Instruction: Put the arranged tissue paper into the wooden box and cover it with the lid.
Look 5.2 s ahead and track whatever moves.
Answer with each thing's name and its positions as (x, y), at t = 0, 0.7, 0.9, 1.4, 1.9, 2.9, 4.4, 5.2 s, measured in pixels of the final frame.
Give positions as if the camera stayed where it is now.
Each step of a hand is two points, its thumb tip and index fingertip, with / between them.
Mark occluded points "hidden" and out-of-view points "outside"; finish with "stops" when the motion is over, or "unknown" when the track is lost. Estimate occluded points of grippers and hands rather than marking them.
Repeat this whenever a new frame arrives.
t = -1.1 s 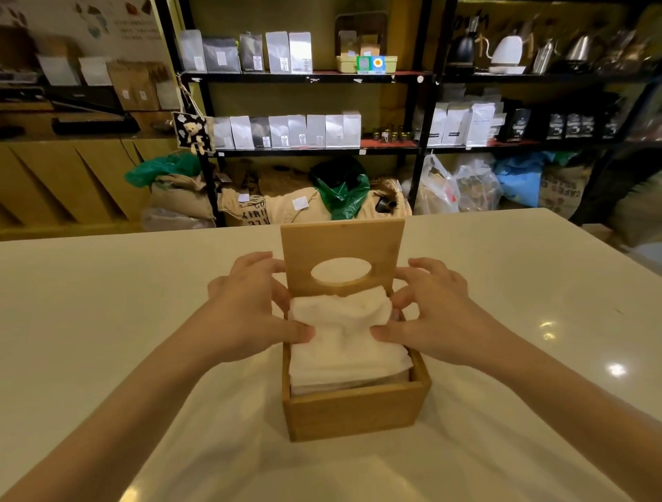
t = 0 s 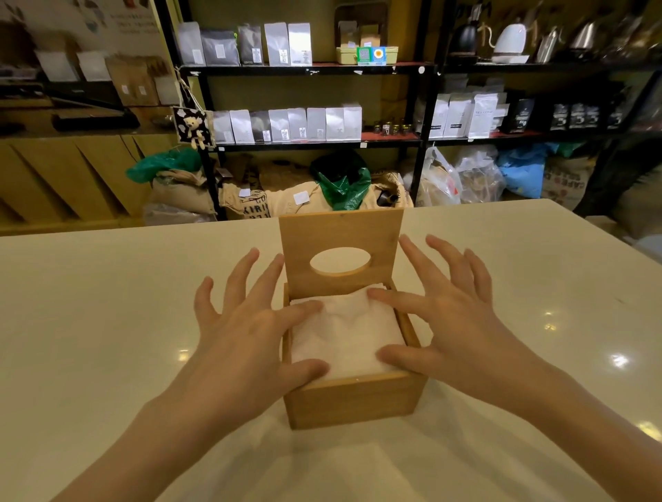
white tissue paper stack: (346, 334) (347, 336) (346, 339) (348, 341) (348, 341) (345, 339) (356, 368) (356, 368)
wooden lid with oval slot: (340, 253) (340, 253) (340, 253) (340, 253) (340, 253) (340, 253) (347, 318) (350, 334)
left hand: (336, 352)/(328, 291) (329, 362)/(320, 293) (327, 364)/(318, 302) (334, 337)/(324, 300) (342, 343)/(329, 303) (310, 353)/(310, 315) (317, 344)/(334, 301) (323, 351)/(312, 270)
right hand: (368, 350)/(354, 280) (373, 355)/(360, 294) (374, 357)/(362, 302) (356, 330)/(342, 297) (348, 351)/(336, 300) (374, 358)/(358, 301) (412, 327)/(378, 312) (360, 308)/(337, 299)

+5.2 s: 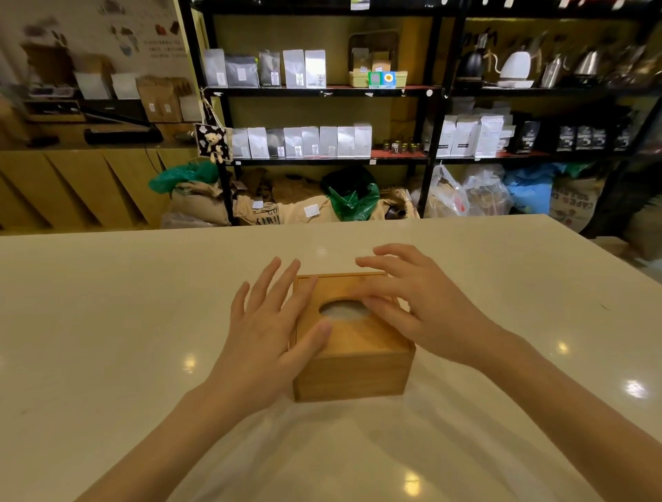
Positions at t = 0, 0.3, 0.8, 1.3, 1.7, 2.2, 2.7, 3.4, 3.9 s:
white tissue paper stack: (344, 311) (336, 313) (334, 314) (345, 310) (346, 306) (340, 296) (340, 285) (343, 278) (347, 277)
left hand: (326, 320)/(319, 263) (334, 329)/(323, 268) (335, 327)/(325, 266) (336, 327)/(324, 268) (345, 325)/(349, 293) (328, 272)/(334, 276) (328, 274)/(338, 247) (328, 241)/(336, 245) (318, 222)/(332, 229)
right hand: (358, 292)/(340, 288) (332, 312)/(320, 311) (322, 314)/(321, 319) (338, 290)/(335, 295) (339, 282)/(336, 286) (345, 313)/(346, 288) (358, 271)/(345, 285) (371, 265)/(358, 269) (375, 248)/(366, 228)

